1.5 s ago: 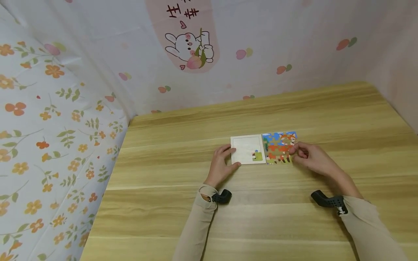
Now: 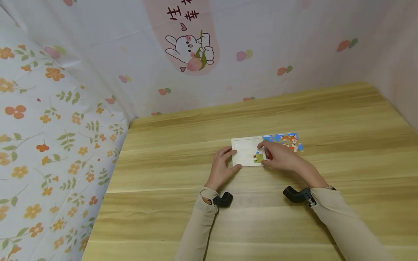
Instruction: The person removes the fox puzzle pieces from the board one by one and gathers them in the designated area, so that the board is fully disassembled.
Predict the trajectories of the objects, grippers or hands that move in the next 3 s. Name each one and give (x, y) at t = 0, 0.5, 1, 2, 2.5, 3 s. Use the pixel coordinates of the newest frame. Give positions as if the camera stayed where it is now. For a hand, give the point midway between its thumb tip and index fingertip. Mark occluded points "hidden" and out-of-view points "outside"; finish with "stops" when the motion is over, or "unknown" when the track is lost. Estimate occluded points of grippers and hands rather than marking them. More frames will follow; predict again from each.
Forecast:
green corner puzzle piece: (259, 157) (259, 158) (258, 157) (259, 156) (273, 152) (297, 153)
right hand: (264, 156) (263, 158) (263, 157) (264, 158) (278, 153) (303, 154)

